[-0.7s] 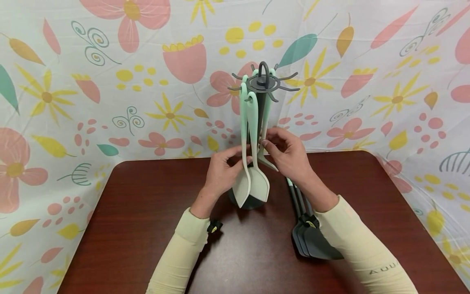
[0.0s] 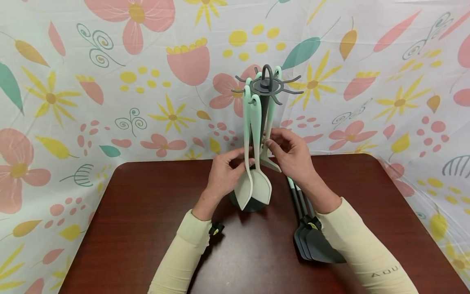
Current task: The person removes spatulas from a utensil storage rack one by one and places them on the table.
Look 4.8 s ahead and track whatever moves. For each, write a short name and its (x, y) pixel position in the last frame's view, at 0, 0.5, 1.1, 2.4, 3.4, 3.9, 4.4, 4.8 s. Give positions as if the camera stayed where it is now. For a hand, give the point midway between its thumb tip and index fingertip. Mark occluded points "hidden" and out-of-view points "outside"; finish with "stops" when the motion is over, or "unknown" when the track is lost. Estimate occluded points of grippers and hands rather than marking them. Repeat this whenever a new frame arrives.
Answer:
cream spatula with mint green handle: (268, 133) (268, 133) (271, 130) (295, 131) (311, 137) (319, 141) (325, 145) (325, 152)
right hand: (273, 139) (274, 137) (276, 135) (298, 141) (313, 146) (322, 149) (328, 153) (330, 158)

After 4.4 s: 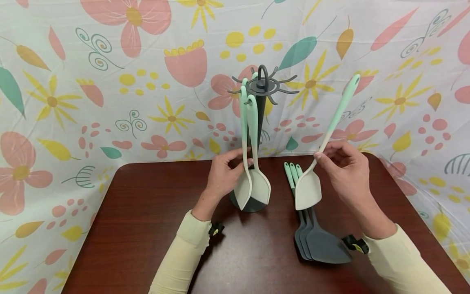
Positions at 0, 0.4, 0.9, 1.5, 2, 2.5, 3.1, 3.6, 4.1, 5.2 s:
cream spatula with mint green handle: (324, 145) (324, 152) (325, 161) (324, 170) (324, 181) (323, 190) (322, 200) (321, 204) (320, 207) (318, 210)
right hand: (327, 152) (329, 157) (331, 163) (329, 174) (329, 183) (328, 191) (327, 199) (326, 201) (325, 205) (323, 208)

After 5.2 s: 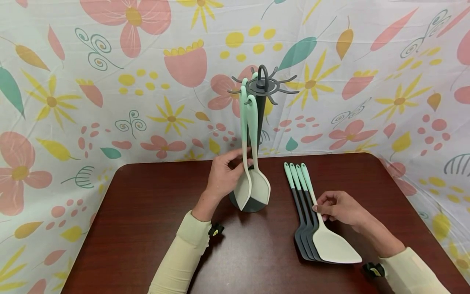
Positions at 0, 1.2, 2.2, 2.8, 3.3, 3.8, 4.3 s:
right hand: (323, 209) (324, 210) (324, 209) (329, 191) (322, 181) (318, 177) (309, 169)

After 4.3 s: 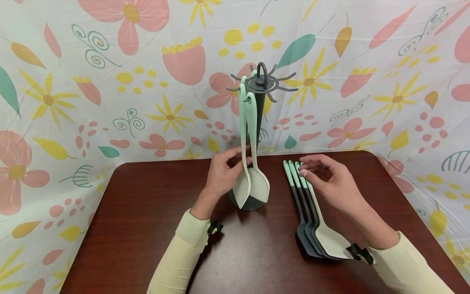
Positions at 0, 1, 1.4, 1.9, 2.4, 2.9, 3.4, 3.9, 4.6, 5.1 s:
left hand: (260, 154) (260, 154) (260, 154) (260, 154) (260, 154) (258, 155) (258, 155) (254, 153) (245, 147) (240, 146)
right hand: (308, 167) (287, 150) (278, 146) (268, 146) (264, 146) (261, 146) stops

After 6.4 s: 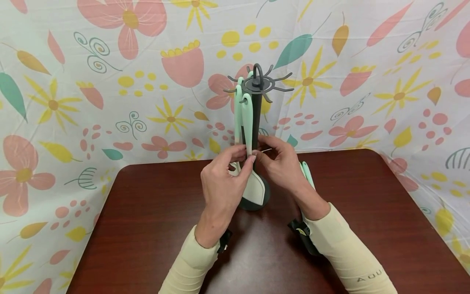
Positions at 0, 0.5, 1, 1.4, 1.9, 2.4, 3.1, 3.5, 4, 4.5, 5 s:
cream spatula with mint green handle: (249, 152) (249, 153) (249, 154) (248, 156) (247, 156) (246, 157) (245, 161) (240, 168) (227, 172) (218, 177) (214, 185)
left hand: (259, 151) (258, 153) (258, 154) (258, 156) (257, 157) (256, 158) (255, 163) (251, 168) (237, 169) (227, 171) (221, 176)

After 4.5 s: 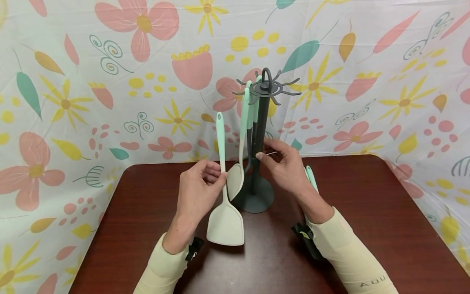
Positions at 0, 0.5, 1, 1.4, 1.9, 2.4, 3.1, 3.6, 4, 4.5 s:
cream spatula with mint green handle: (223, 178) (219, 186) (217, 193) (217, 199) (217, 207) (216, 211) stops
left hand: (232, 173) (226, 177) (225, 182) (226, 188) (226, 195) (225, 198) stops

